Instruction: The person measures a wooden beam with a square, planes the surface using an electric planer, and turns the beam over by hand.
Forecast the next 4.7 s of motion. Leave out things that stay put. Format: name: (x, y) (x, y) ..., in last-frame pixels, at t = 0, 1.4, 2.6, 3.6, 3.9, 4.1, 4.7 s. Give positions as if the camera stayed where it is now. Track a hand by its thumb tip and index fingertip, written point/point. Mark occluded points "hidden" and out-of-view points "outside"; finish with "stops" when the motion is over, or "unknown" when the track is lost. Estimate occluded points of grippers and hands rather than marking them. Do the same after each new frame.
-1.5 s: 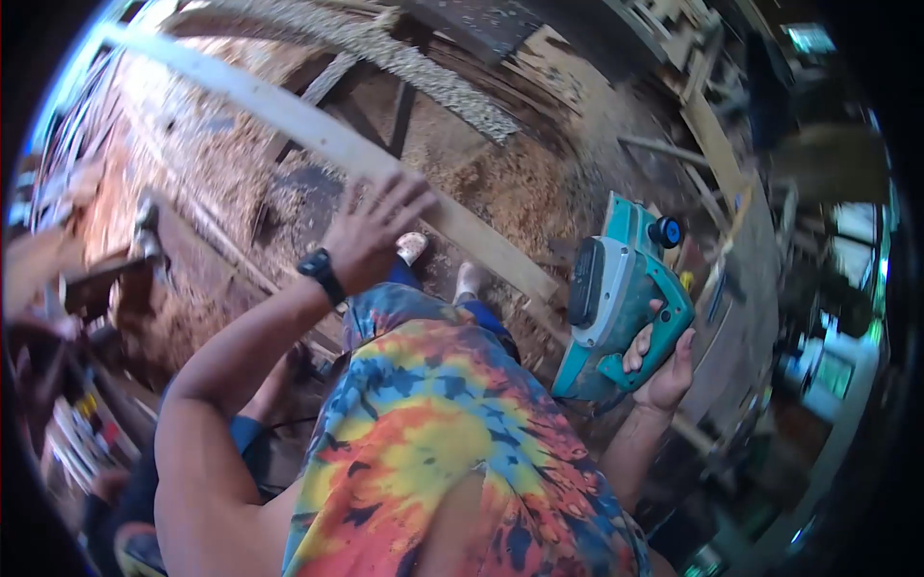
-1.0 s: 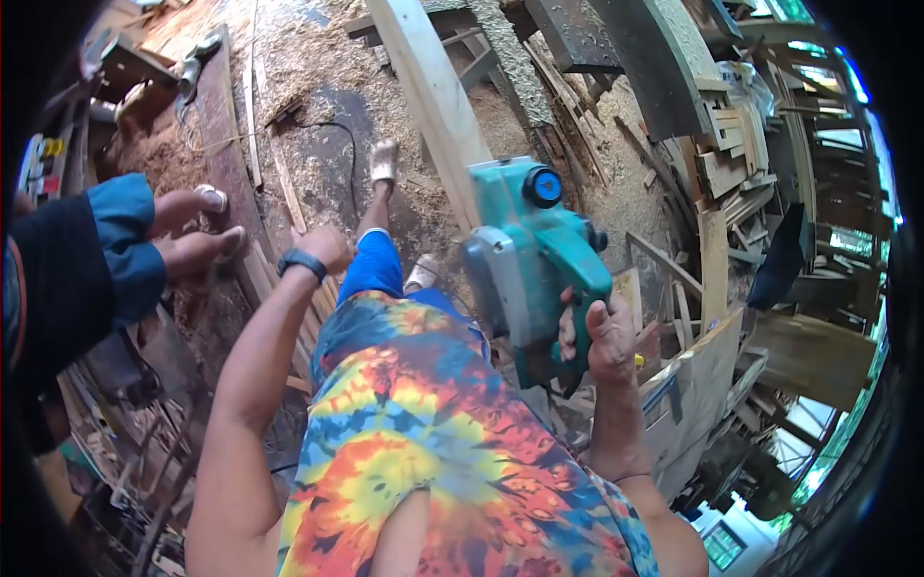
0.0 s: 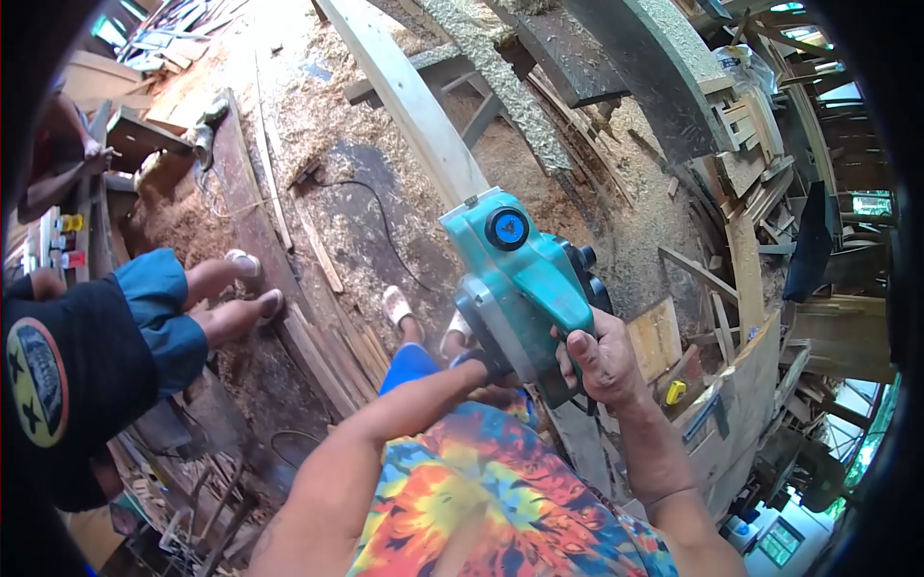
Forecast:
teal electric planer: (523, 291) (358, 26) outside outside outside outside outside
left hand: (529, 370)/(533, 356) (326, 224)/(333, 233) (281, 43)/(295, 46) outside outside outside outside
right hand: (577, 335)/(555, 334) outside/(374, 37) outside outside outside outside unknown

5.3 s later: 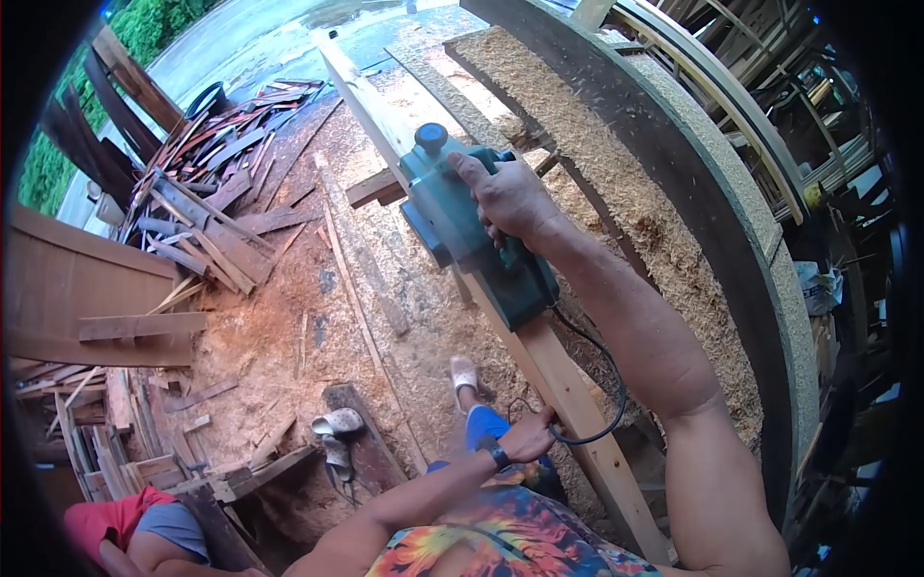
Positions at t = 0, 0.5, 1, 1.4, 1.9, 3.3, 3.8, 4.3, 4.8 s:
teal electric planer: (474, 228) (419, 143) (392, 110) (376, 91) (344, 63) (407, 83) (463, 547) outside outside
left hand: (562, 427)/(559, 412) (537, 371)/(537, 391) (513, 318)/(511, 343) (480, 284)/(484, 306) (398, 231)/(417, 239) (345, 132)/(351, 111) (440, 272)/(491, 259) (566, 478)/(616, 500) (613, 560)/(648, 568)
right hand: (454, 157)/(469, 203) (402, 95)/(416, 135) (375, 70)/(388, 104) (358, 55)/(372, 85) (329, 30)/(342, 53) (405, 98)/(419, 96) (466, 565)/(490, 564) outside outside

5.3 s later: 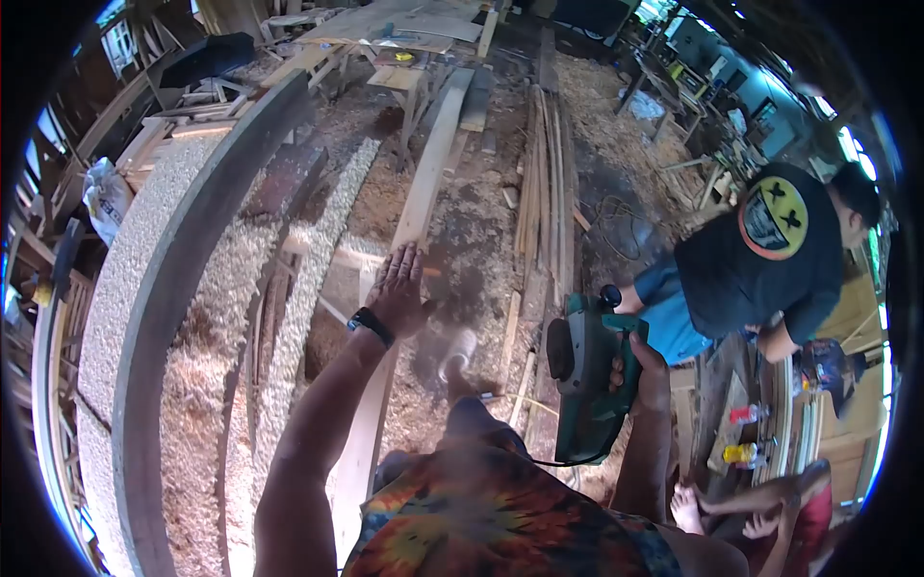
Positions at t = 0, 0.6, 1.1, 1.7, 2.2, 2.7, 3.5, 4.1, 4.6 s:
teal electric planer: (595, 375) (590, 178) (543, 94) (455, 52) (403, 61) (403, 58) (434, 28) (432, 30) (436, 36)
left hand: (436, 300)/(416, 250) (460, 159)/(442, 127) (478, 105)/(460, 87) (455, 86)/(433, 88) (445, 90)/(429, 93) (445, 98)/(429, 102) (444, 97)/(433, 98) (444, 94)/(441, 103) (423, 112)/(413, 131)
right hand: (636, 331)/(620, 335) (605, 150)/(600, 160) (549, 73)/(548, 80) (445, 43)/(444, 47) (400, 59)/(399, 64) (398, 57)/(401, 59) (424, 17)/(424, 21) (412, 18)/(409, 18) (410, 23)/(407, 21)

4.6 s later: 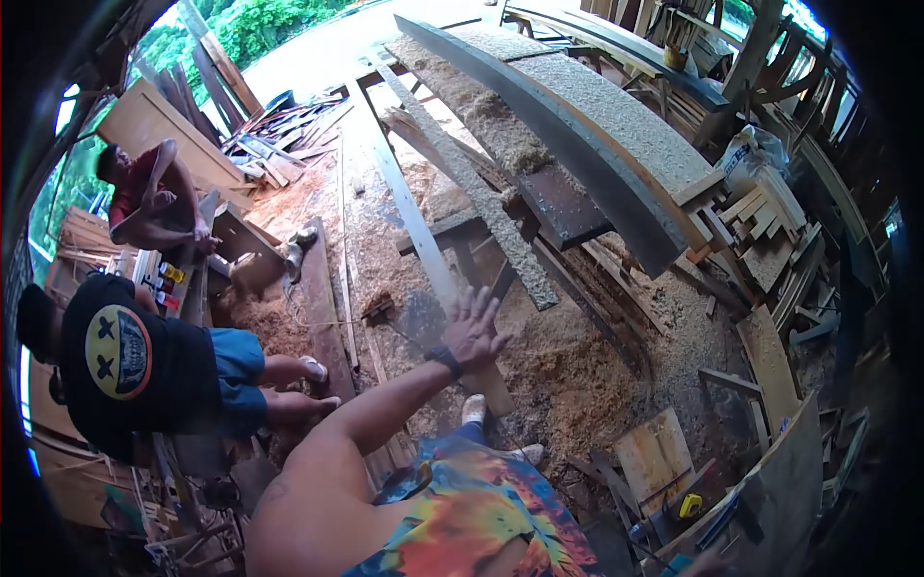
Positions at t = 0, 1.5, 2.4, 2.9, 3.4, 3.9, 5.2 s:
long wooden beam with a pale planed face: (404, 202) (368, 161) (420, 185) (436, 208) (434, 193) (423, 184) (419, 161)
left hand: (509, 334)/(492, 298) (438, 227)/(406, 205) (489, 341)/(445, 328) (468, 361)/(463, 373) (468, 375)/(485, 387) (476, 373)/(477, 390) (462, 385)/(452, 392)
right hand: (727, 535)/(735, 535) (473, 391)/(501, 366) (519, 368)/(516, 365) (512, 375)/(513, 370) (511, 370)/(516, 374) (514, 370)/(525, 380) (490, 386)/(503, 391)

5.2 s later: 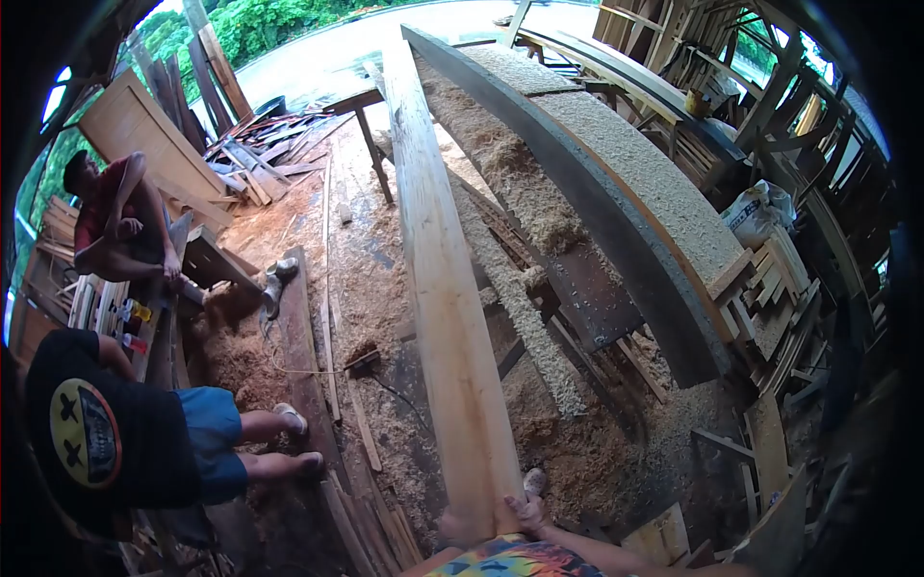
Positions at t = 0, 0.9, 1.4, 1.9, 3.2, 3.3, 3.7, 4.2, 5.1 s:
long wooden beam with a pale planed face: (436, 238) (453, 265) (595, 253) (611, 239) (572, 249) (590, 246) (557, 249) (577, 214) (557, 203)
left hand: (474, 495)/(460, 496) (491, 505)/(490, 505) (699, 476)/(683, 469) (712, 437)/(689, 446) (683, 408)/(640, 385) (694, 399)/(655, 378) (662, 418)/(626, 398) (698, 392)/(650, 373) (627, 259)/(603, 255)
right hand: (504, 498)/(514, 494) (554, 501)/(553, 502) (697, 441)/(681, 453) (708, 423)/(684, 429) (667, 454)/(650, 465) (699, 432)/(681, 443) (640, 463)/(622, 473) (686, 422)/(665, 437) (650, 383)/(625, 389)

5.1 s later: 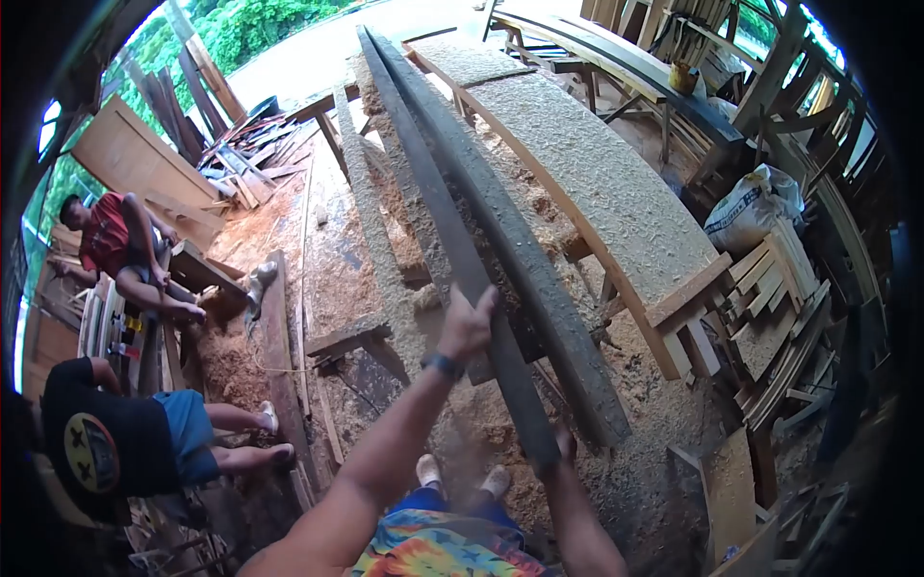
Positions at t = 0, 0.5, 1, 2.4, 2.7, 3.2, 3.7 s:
long wooden beam with a pale planed face: (445, 216) (445, 208) (431, 194) stops
left hand: (493, 288)/(475, 280) (483, 252)/(476, 248) (542, 437)/(517, 401) (358, 549)/(355, 546) (365, 544)/(365, 545) (361, 515)/(362, 518) (369, 509)/(364, 509)
right hand: (563, 419)/(535, 421) (559, 468)/(537, 473) (570, 464)/(556, 463) (360, 558)/(375, 541) (355, 552)/(370, 537) (391, 497)/(403, 476) (285, 498)/(288, 494)

